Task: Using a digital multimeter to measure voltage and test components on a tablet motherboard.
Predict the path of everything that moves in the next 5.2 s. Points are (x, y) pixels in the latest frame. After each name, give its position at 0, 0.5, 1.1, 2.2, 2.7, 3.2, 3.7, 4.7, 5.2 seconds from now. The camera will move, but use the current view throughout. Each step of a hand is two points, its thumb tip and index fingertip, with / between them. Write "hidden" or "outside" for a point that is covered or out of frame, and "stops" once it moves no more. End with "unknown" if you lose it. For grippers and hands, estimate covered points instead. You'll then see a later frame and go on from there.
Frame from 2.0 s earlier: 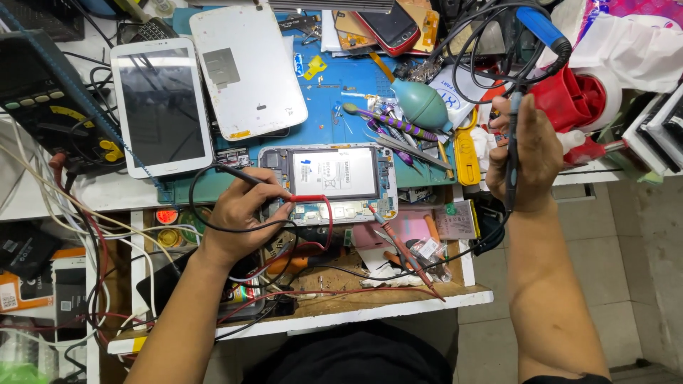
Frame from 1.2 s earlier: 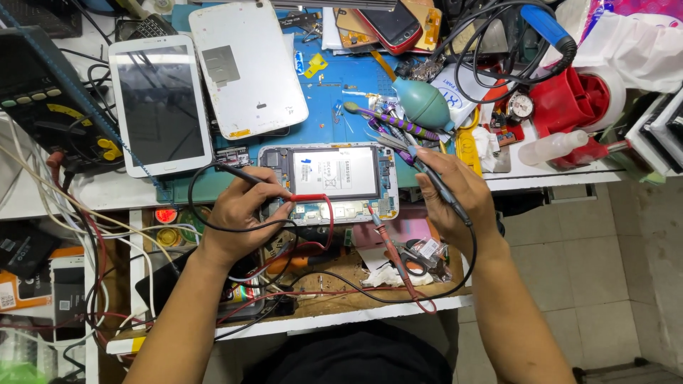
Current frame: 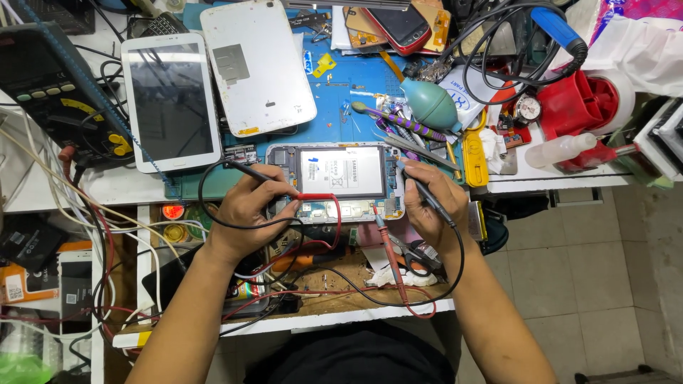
dark grey test probe with blue tip: (429, 197) (427, 193) (425, 192) (425, 184) (427, 185) (426, 186) (430, 192) (418, 215) (467, 238)
right hand: (409, 179)/(404, 172) (407, 177)/(404, 170) (406, 176)/(403, 170) (409, 177)/(408, 163) (410, 178)/(409, 162) (408, 178)/(407, 164) (412, 174)/(407, 170) (404, 200)/(397, 185) (499, 241)/(478, 210)

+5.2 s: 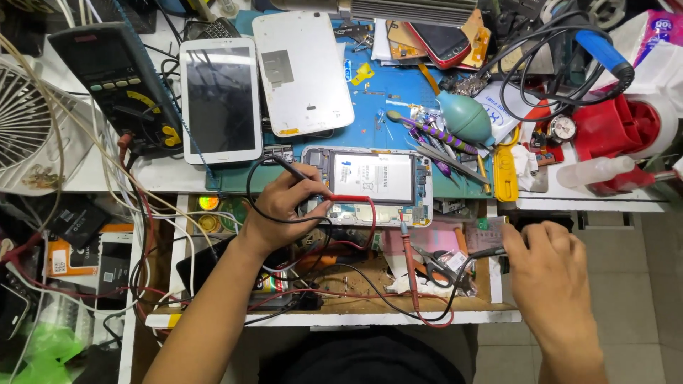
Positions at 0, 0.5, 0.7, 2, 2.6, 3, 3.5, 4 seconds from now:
dark grey test probe with blue tip: (494, 252) (460, 278) (438, 275) (366, 327) (437, 286) (449, 288) stops
faded red test probe with blue tip: (410, 263) (410, 263) (410, 263) (396, 251) (408, 239) (423, 246) (429, 245) (429, 248)
right hand: (527, 258)/(507, 225) (461, 285)/(471, 242) (447, 280)/(437, 240) (385, 323)/(372, 319) (402, 274)/(421, 269) (436, 273)/(436, 270) stops

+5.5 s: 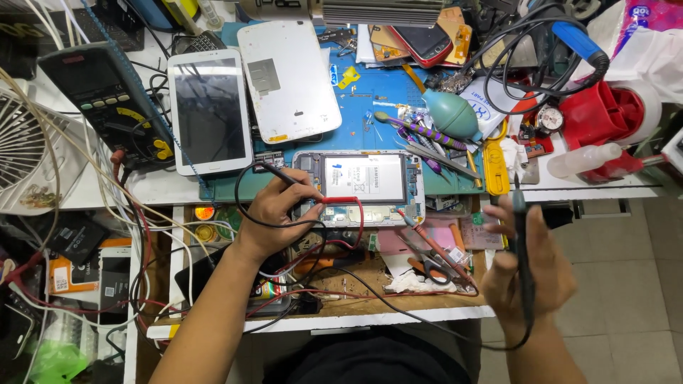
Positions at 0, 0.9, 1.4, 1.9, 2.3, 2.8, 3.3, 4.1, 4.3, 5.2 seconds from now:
dark grey test probe with blue tip: (523, 256) (457, 205) (447, 207) (443, 206) (450, 203) (442, 211) (441, 211) (455, 191) stops
right hand: (502, 260)/(535, 212) (426, 201)/(419, 198) (420, 207)/(412, 204) (417, 207)/(411, 204) (426, 200)/(417, 196) (407, 208)/(405, 206) (413, 209)/(404, 209) (430, 174)/(426, 170) stops

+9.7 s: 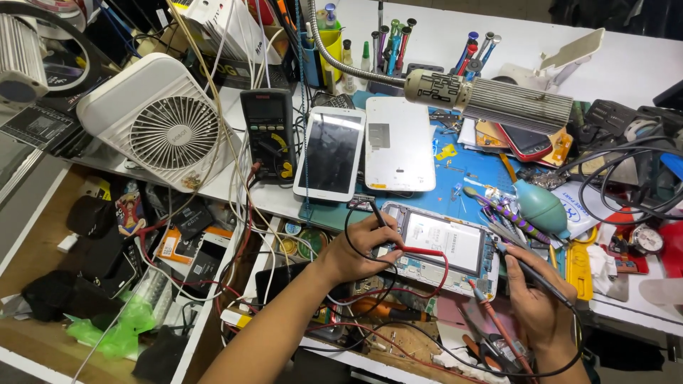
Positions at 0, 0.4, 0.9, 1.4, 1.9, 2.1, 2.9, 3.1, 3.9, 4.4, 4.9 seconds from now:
dark grey test probe with blue tip: (531, 273) (530, 272) (530, 274) (529, 272) (531, 276) (531, 274) (532, 274) (531, 274) (531, 273) (514, 336) (449, 294)
right hand: (509, 261)/(509, 248) (508, 254)/(506, 249) (509, 254)/(507, 249) (509, 254)/(506, 249) (507, 255)/(504, 251) (509, 259)/(508, 250) (508, 260)/(509, 249) (508, 260)/(509, 249) (508, 254)/(505, 250) (484, 290)/(492, 267) (426, 270)/(429, 261)

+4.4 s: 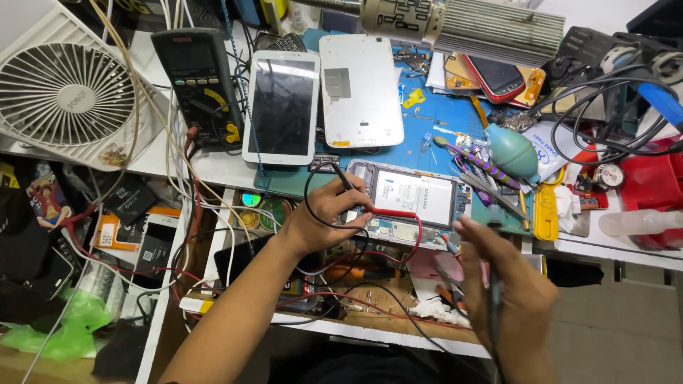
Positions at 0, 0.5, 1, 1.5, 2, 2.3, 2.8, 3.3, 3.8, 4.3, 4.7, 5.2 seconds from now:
dark grey test probe with blue tip: (494, 293) (426, 256) (417, 272) (419, 273) (422, 273) (421, 272) (415, 277) (415, 277) (412, 274) (447, 271) (585, 235) (526, 225)
bright red test probe: (393, 212) (385, 217) (381, 222) (380, 223) (381, 223) (383, 223) (379, 226) (379, 226) (379, 225) (388, 228) (384, 229) (382, 228)
right hand: (462, 248)/(471, 224) (401, 233)/(403, 224) (395, 243)/(397, 236) (395, 244)/(400, 239) (399, 247)/(402, 239) (400, 246)/(403, 240) (391, 250)/(397, 240) (393, 249)/(396, 239) (392, 249)/(394, 238) (416, 259)/(439, 228) (573, 234)/(584, 183) (501, 200)/(503, 194)

